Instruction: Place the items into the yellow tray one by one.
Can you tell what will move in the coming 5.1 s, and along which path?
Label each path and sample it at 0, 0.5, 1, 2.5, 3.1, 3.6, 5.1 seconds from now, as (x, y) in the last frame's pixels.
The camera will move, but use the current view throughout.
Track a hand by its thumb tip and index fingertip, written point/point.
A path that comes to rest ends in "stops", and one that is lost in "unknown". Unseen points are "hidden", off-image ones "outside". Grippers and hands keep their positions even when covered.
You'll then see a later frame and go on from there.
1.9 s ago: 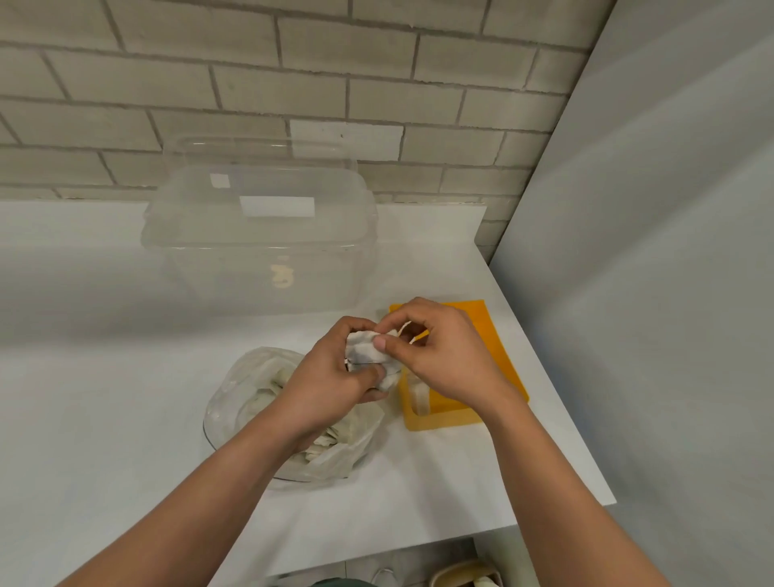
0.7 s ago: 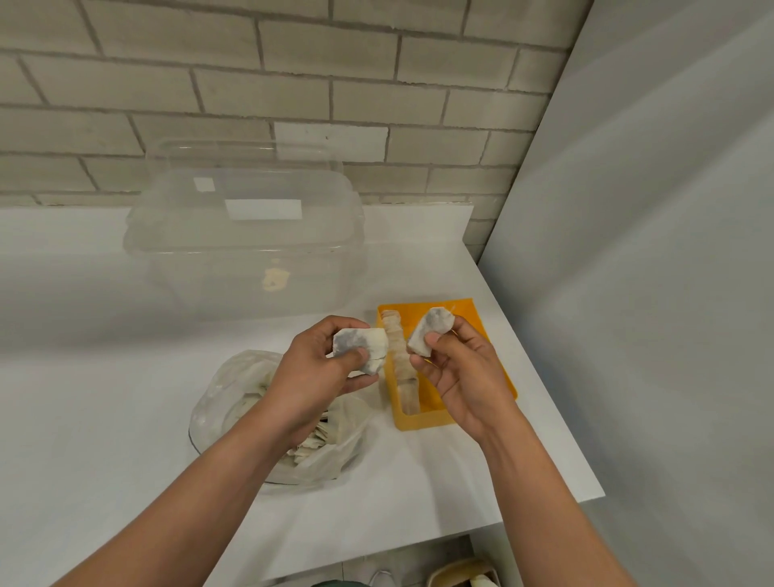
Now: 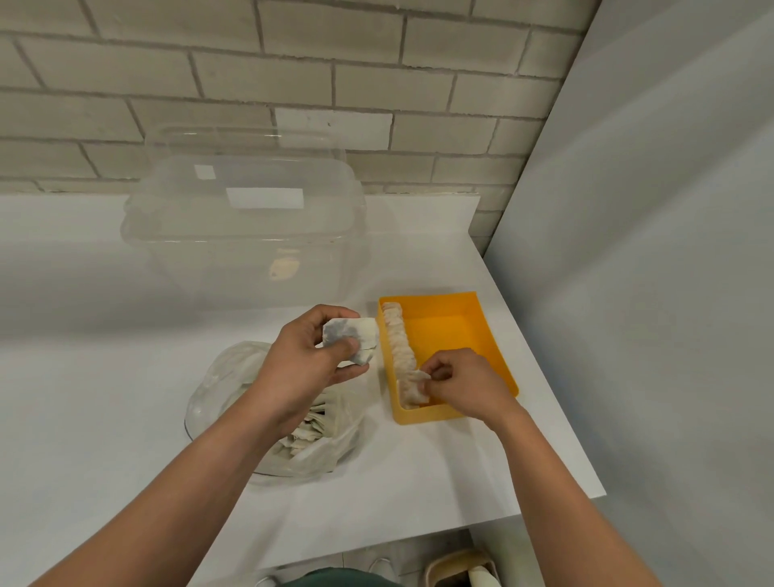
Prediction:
small stack of white tea bags: (351, 339) (344, 343) (365, 345) hidden hidden hidden hidden
white tea bag: hidden hidden hidden (342, 325) (336, 323) (360, 318) (405, 323)
left hand: (354, 344)/(362, 327) (348, 349)/(354, 328) (377, 352)/(372, 327) (355, 338)/(346, 309) (342, 333)/(341, 315) (357, 324)/(354, 307) (405, 325)/(396, 306)
right hand: (421, 386)/(419, 375) (407, 393)/(413, 385) (381, 338)/(377, 328) (433, 310)/(435, 304) (414, 325)/(418, 322) (406, 305)/(403, 297) (408, 316)/(406, 299)

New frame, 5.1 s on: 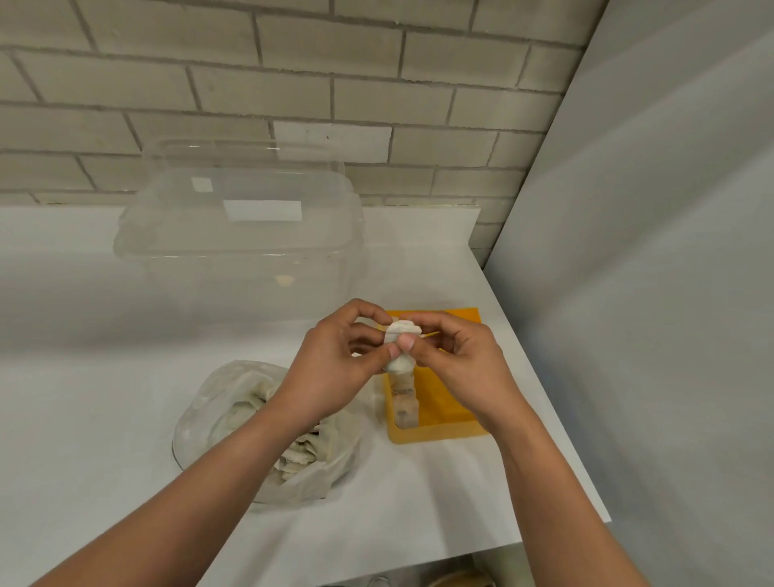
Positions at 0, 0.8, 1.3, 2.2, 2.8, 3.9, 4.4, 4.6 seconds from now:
white tea bag: (402, 344) (418, 343) (413, 336) (409, 331) stops
clear plastic bag of tea bags: (266, 433) (266, 433) (266, 433) (266, 433) (269, 435) (288, 435) stops
large bunch of white tea bags: hidden hidden hidden hidden hidden (275, 420) (262, 406) (259, 406)
left hand: (401, 346)/(392, 326) (404, 406)/(394, 348) (406, 411)/(392, 358) (306, 348)/(306, 323) (217, 467)/(250, 391) (236, 438)/(239, 388) (263, 407)/(284, 381) (258, 398)/(280, 383)
right hand: (404, 336)/(402, 318) (421, 345)/(420, 339) (411, 347)/(412, 340) (403, 345)/(400, 329) (311, 422)/(318, 421) (290, 407)/(287, 397) (270, 395)/(269, 388) (263, 391)/(264, 387)

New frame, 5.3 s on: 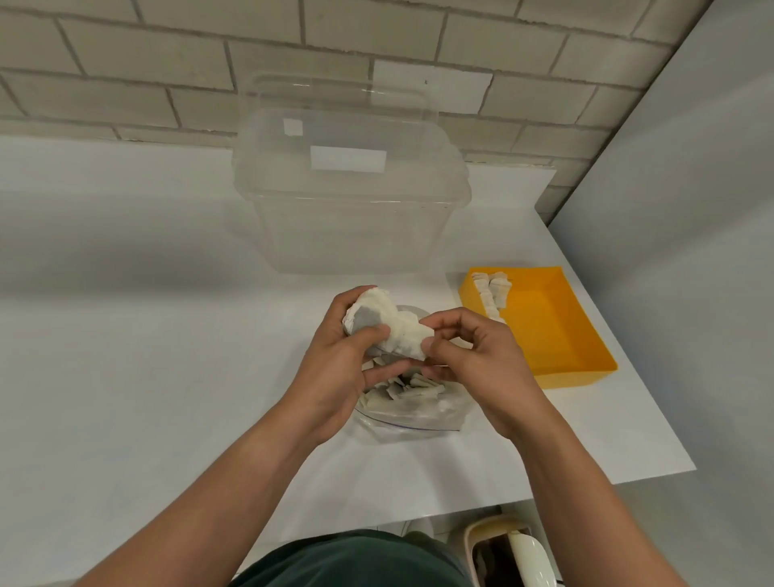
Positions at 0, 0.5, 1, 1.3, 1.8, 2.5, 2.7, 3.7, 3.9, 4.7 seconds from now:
large bunch of white tea bags: (386, 324) (392, 342) (405, 346) (423, 337) (453, 332) (442, 321) (444, 321) (453, 319) (454, 319) (460, 307)
white tea bag: hidden hidden hidden (440, 303) (512, 260) (503, 294) (502, 294) hidden hidden (534, 276)
left hand: (384, 332)/(382, 298) (403, 348)/(412, 320) (421, 354)/(428, 320) (438, 337)/(442, 316) (468, 333)/(472, 316) (453, 321)/(452, 305) (457, 320)/(453, 304) (467, 318)/(467, 301) (470, 320)/(468, 302) (473, 310)/(474, 295)
right hand: (426, 343)/(421, 328) (429, 331)/(422, 314) (422, 323)/(420, 315) (455, 292)/(452, 286) (532, 255)/(531, 248) (502, 303)/(509, 285) (497, 309)/(501, 299) (492, 304)/(492, 300) (503, 293)/(504, 292) (513, 311)/(509, 308)

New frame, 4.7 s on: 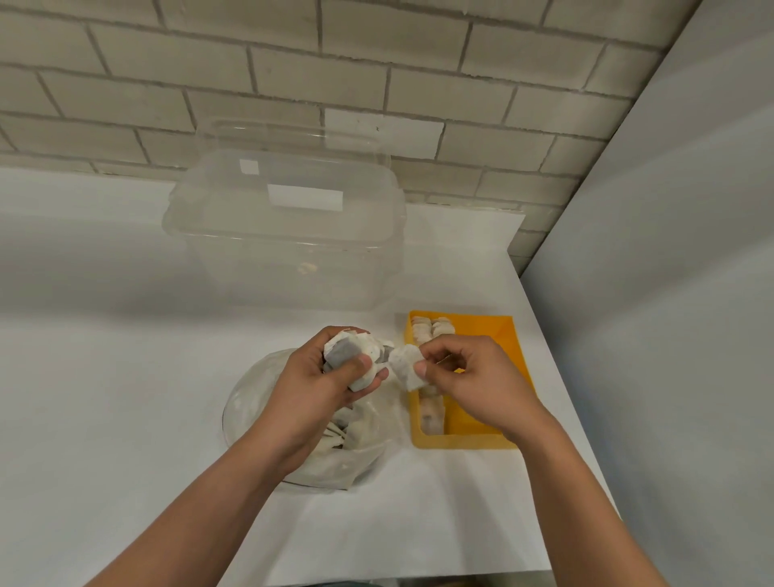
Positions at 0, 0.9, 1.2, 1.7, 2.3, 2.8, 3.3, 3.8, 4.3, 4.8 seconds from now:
large bunch of white tea bags: (353, 357) (339, 358) (339, 358) (343, 365) (358, 371) (360, 372) (359, 371) (355, 372) (347, 374) (347, 373)
white tea bag: (408, 366) (449, 353) (450, 348) (445, 351) (445, 351) (445, 351) (445, 351) (445, 351) hidden hidden
white tea bag: hidden hidden hidden hidden (391, 366) (397, 351) (422, 322) (464, 330) (447, 359) (448, 356)
left hand: (366, 362)/(371, 345) (351, 361)/(355, 346) (348, 362)/(354, 346) (354, 366)/(359, 348) (364, 379)/(374, 357) (372, 372)/(373, 361) (371, 370)/(374, 360) (367, 367)/(372, 361) (358, 370)/(361, 359) (357, 367)/(361, 358)
right hand: (419, 365)/(414, 361) (449, 359)/(451, 353) (439, 365)/(446, 349) (446, 353)/(460, 336) (404, 350)/(395, 349) (409, 335)/(403, 342) (442, 312)/(427, 302) (483, 317)/(470, 312) (450, 349)/(446, 342) (446, 351)/(458, 346)

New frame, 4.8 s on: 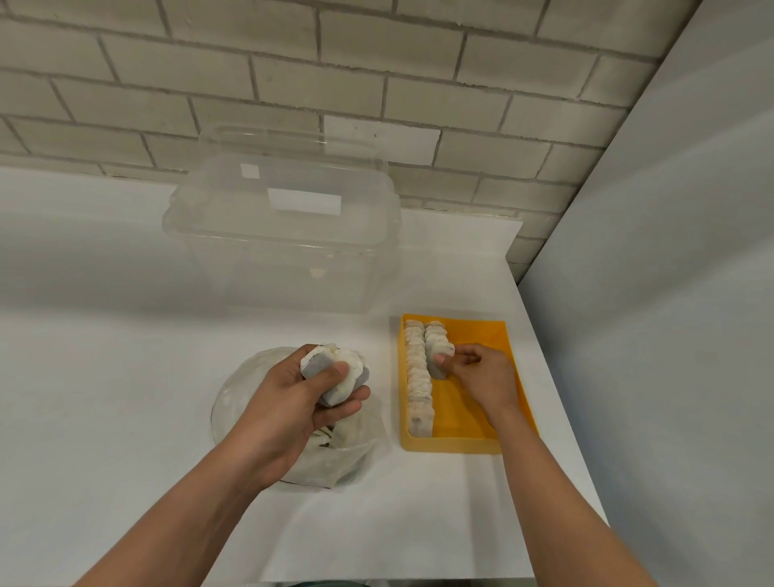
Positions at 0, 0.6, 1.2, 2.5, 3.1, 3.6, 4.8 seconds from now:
large bunch of white tea bags: (334, 372) (335, 372) (345, 377) (351, 362) stops
white tea bag: hidden hidden (350, 368) (457, 346) (438, 365) (439, 357) hidden
left hand: (343, 366)/(349, 357) (345, 374)/(351, 361) (371, 386)/(363, 367) (351, 368)/(362, 353) (354, 364)/(364, 350) (348, 369)/(359, 354) (362, 372)/(366, 360)
right hand: (437, 355)/(451, 350) (435, 369)/(440, 360) (366, 358)/(367, 354) (461, 354)/(467, 346) (430, 380)/(447, 368) (428, 375)/(445, 368) (383, 347)/(391, 337)

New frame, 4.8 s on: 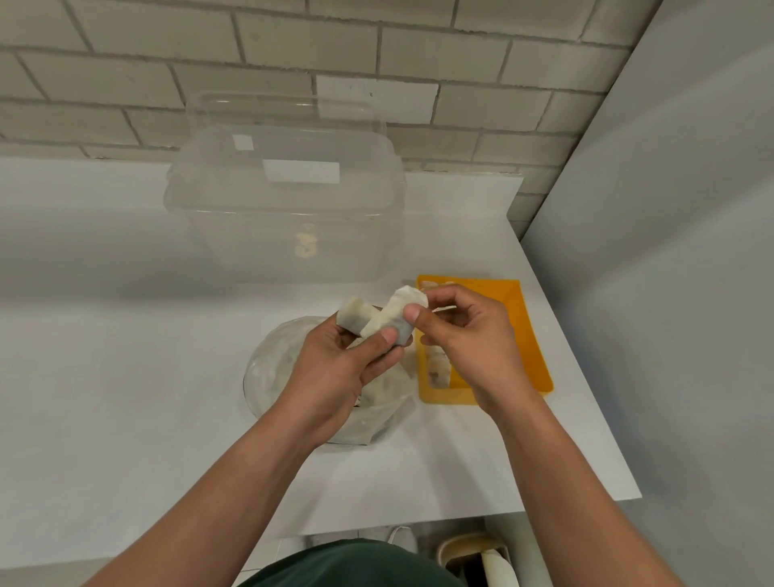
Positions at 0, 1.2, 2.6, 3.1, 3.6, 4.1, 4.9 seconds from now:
white tea bag: (408, 304) (456, 328) hidden hidden hidden hidden hidden
white tea bag: hidden hidden (395, 316) (410, 296) (460, 321) (454, 325) (463, 336)
white tea bag: hidden hidden hidden (377, 312) (387, 311) (386, 310) (418, 312)
left hand: (389, 333)/(391, 321) (370, 327)/(378, 319) (394, 338)/(403, 315) (394, 334)/(407, 310) (388, 328)/(392, 324) (384, 330)/(376, 320) (400, 306)/(415, 303)
right hand: (408, 307)/(415, 296) (451, 334)/(461, 328) (407, 306)/(398, 298) (415, 316)/(416, 312) (466, 333)/(468, 329) (447, 345)/(463, 332) (447, 285)/(439, 269)

